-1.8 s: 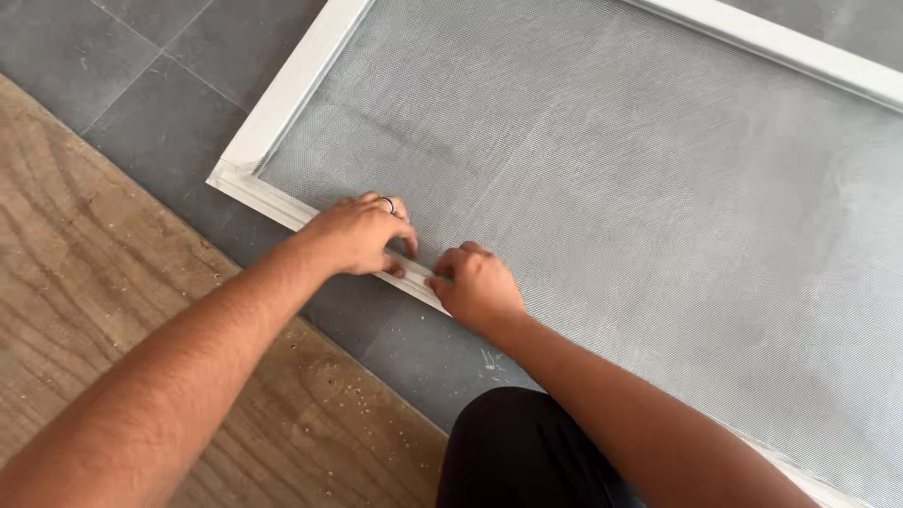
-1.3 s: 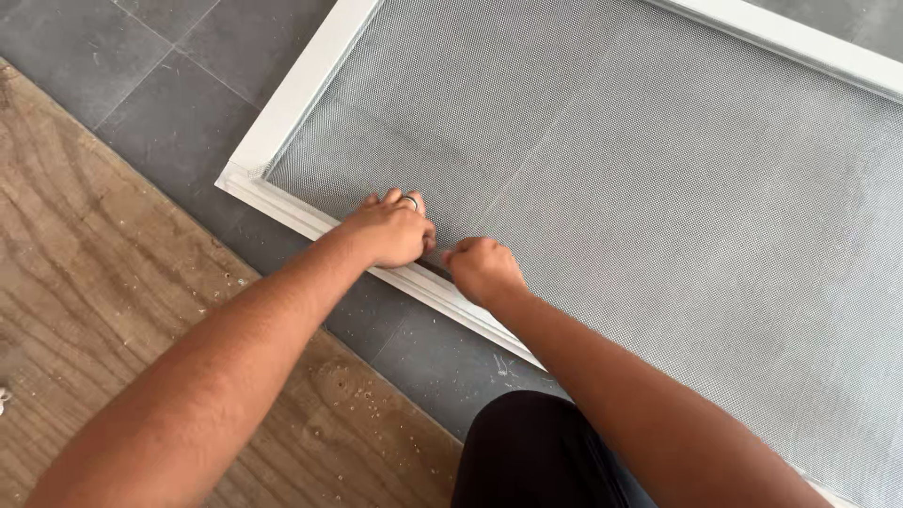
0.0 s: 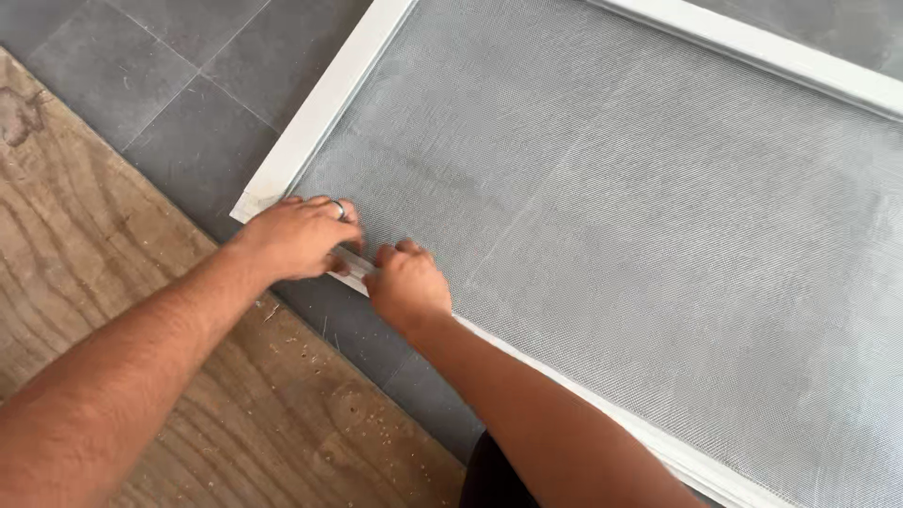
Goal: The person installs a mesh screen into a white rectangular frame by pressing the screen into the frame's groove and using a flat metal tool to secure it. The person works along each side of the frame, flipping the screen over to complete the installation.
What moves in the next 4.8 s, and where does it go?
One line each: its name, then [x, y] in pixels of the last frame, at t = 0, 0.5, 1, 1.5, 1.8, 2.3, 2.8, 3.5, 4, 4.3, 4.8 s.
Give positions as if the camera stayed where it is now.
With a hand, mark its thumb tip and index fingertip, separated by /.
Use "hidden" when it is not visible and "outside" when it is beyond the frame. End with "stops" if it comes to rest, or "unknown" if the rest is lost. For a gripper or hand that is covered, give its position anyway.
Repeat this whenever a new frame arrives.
white frame with mesh screen: [635, 240] [624, 244] [624, 225] [591, 187] [653, 196] [697, 219] [748, 250] stops
metal try square: hidden hidden hidden outside outside outside outside outside outside [890, 447] outside
left hand: [342, 274]/[355, 246] [355, 253]/[359, 262] [400, 312]/[424, 282] [668, 434]/[697, 379] [740, 471]/[800, 423] outside outside outside outside outside outside
right hand: [367, 280]/[383, 264] [376, 247]/[400, 249] outside outside outside outside outside outside outside outside outside

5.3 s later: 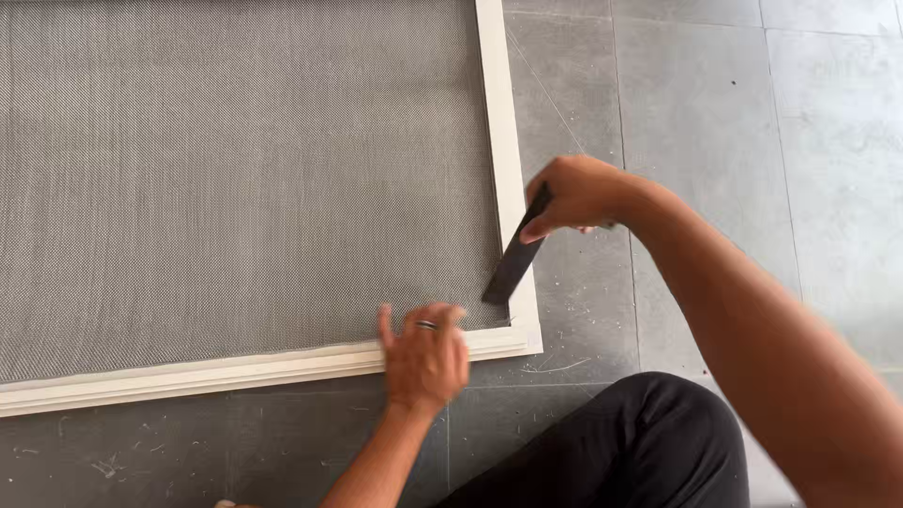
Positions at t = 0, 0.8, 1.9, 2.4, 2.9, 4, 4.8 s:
metal try square: [528, 237] [551, 231] [524, 229] stops
left hand: [460, 335]/[460, 309] [501, 354]/[504, 311] [509, 362]/[490, 317] [511, 365]/[492, 326] [512, 363]/[499, 310] [508, 360]/[489, 318] [509, 354]/[488, 311]
right hand: [527, 240]/[542, 225] [559, 227]/[580, 236] [539, 228]/[559, 235] stops

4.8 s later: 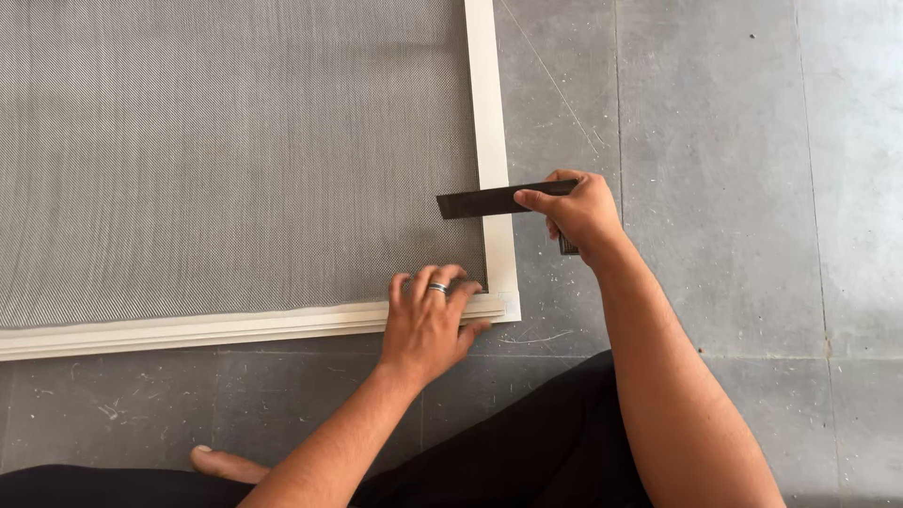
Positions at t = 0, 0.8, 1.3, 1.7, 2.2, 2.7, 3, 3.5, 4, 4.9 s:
white frame with mesh screen: [212, 148] [212, 148] [212, 148] [212, 148] [212, 148] [212, 148] [212, 148] [212, 148] [235, 114] [205, 141]
metal try square: [519, 200] [517, 201] [518, 205] [515, 204] [514, 205] [514, 200] [517, 196] [513, 204] [540, 223] [562, 240]
left hand: [490, 330]/[470, 286] [477, 331]/[470, 291] [479, 335]/[472, 287] [475, 330]/[474, 292] [491, 299]/[465, 293] [457, 277]/[453, 277] [443, 247]/[435, 246] [463, 210]/[467, 212] [494, 196]/[491, 199] [511, 212]/[508, 215]
right hand: [518, 201]/[539, 210] [515, 202]/[537, 209] [515, 203]/[534, 206] [513, 203]/[532, 206] [512, 205]/[534, 211] [512, 196]/[535, 205] [517, 192]/[539, 202] [517, 199]/[532, 204] [531, 215]/[539, 223] [553, 236]/[564, 252]

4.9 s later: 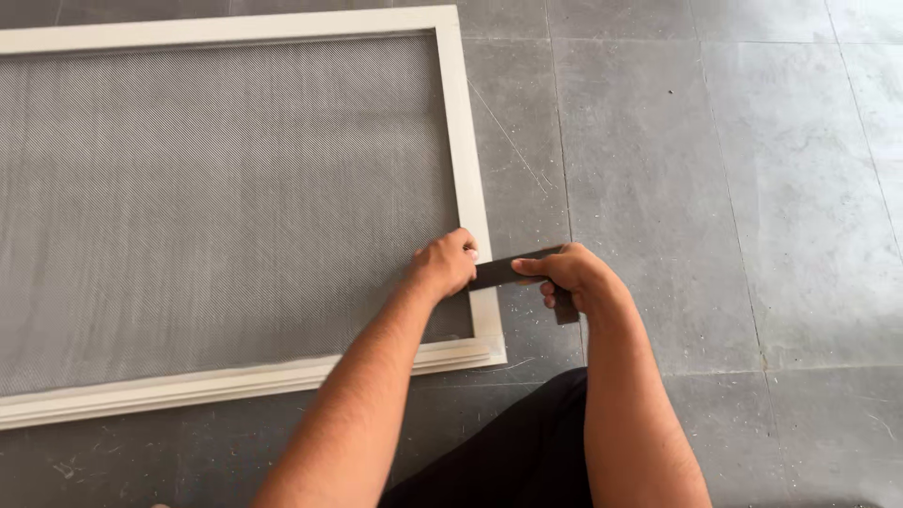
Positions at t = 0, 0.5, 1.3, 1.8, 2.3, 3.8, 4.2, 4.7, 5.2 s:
white frame with mesh screen: [205, 205] [219, 217] [186, 219] stops
metal try square: [522, 270] [596, 314] [541, 239] [491, 280] [473, 302] [492, 296] [448, 282] [407, 311] [444, 279]
left hand: [475, 249]/[473, 253] [496, 256]/[496, 252] [474, 387]/[459, 325] [463, 389]/[449, 347] [464, 393]/[453, 350] [469, 392]/[456, 347] [374, 357]/[363, 351] [367, 364]/[363, 357] [349, 348]/[346, 333]
right hand: [514, 267]/[526, 280] [588, 304]/[609, 323] [549, 239]/[559, 236] [490, 278]/[499, 261] [460, 320]/[473, 298] [490, 299]/[494, 272] [454, 282]/[466, 268] [398, 327]/[404, 298] [436, 281]/[444, 270]

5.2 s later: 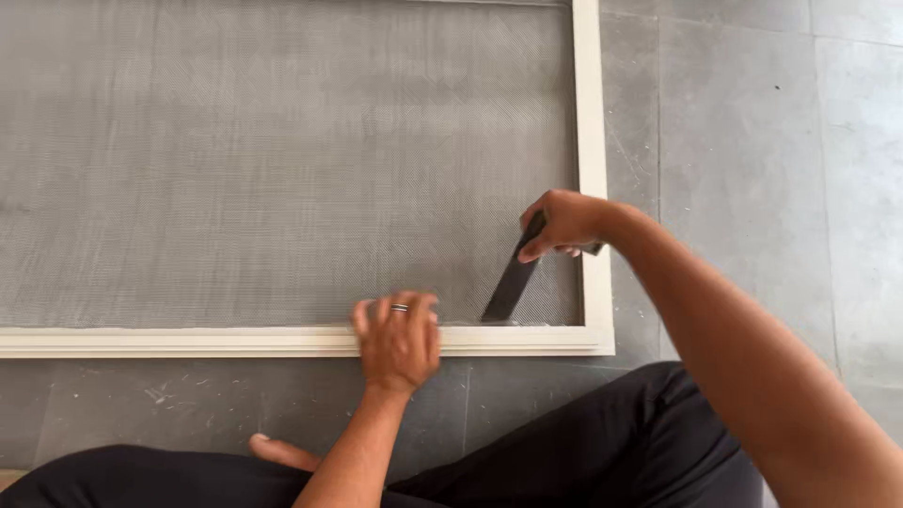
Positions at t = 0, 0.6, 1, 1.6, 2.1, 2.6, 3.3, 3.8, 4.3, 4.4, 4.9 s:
metal try square: [522, 262] [427, 274] [473, 277] [596, 227] [725, 165] [742, 163] [736, 180] [723, 192] [694, 176] [683, 183] [679, 206]
left hand: [424, 313]/[422, 298] [371, 301]/[366, 274] [374, 298]/[369, 271] [419, 274]/[406, 244] [554, 154]/[540, 106] [567, 94]/[552, 51] [505, 75]/[475, 33] [460, 126]/[431, 83] [454, 211]/[432, 160] [461, 246]/[442, 202] [491, 353]/[490, 304]
right hand: [516, 263]/[521, 253] [423, 284]/[442, 273] [463, 291]/[474, 277] [591, 230]/[601, 233] [737, 177]/[723, 183] [749, 183]/[733, 190] [743, 198]/[727, 204] [724, 207]/[717, 211] [685, 191]/[703, 193] [680, 200]/[704, 203] [647, 225]/[692, 212]

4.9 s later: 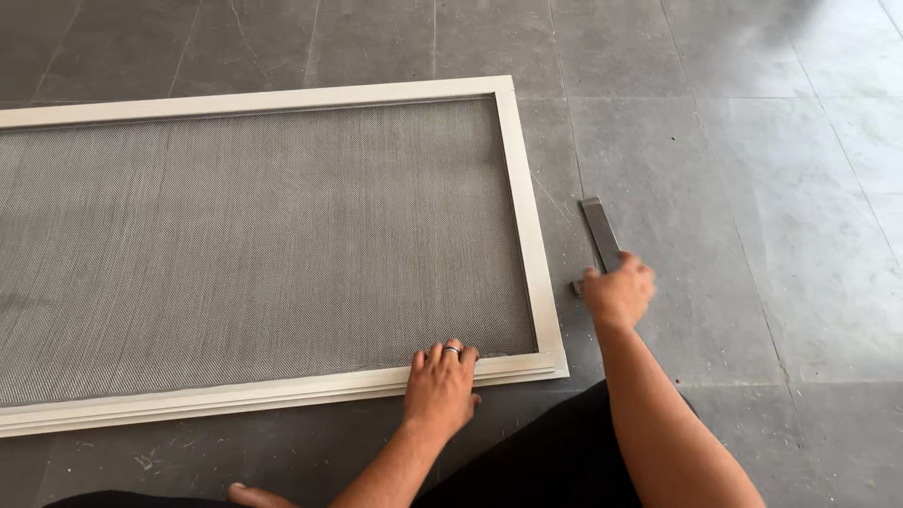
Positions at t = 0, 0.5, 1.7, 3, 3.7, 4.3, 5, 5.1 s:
white frame with mesh screen: [237, 243] [210, 258] [230, 256] [235, 248] [232, 247] [296, 244] [276, 242] [274, 242]
left hand: [476, 400]/[468, 353] [459, 397]/[453, 362] [466, 401]/[466, 356] [457, 401]/[445, 359] [458, 397]/[445, 352] [484, 199]/[461, 166] [297, 206]/[263, 188] [271, 216]/[231, 202]
right hand: [591, 271]/[623, 254] [494, 402]/[486, 359] [497, 399]/[498, 363] [525, 381]/[513, 349] [516, 386]/[518, 352] [532, 245]/[551, 231] [541, 235]/[557, 225] [540, 235]/[557, 226]

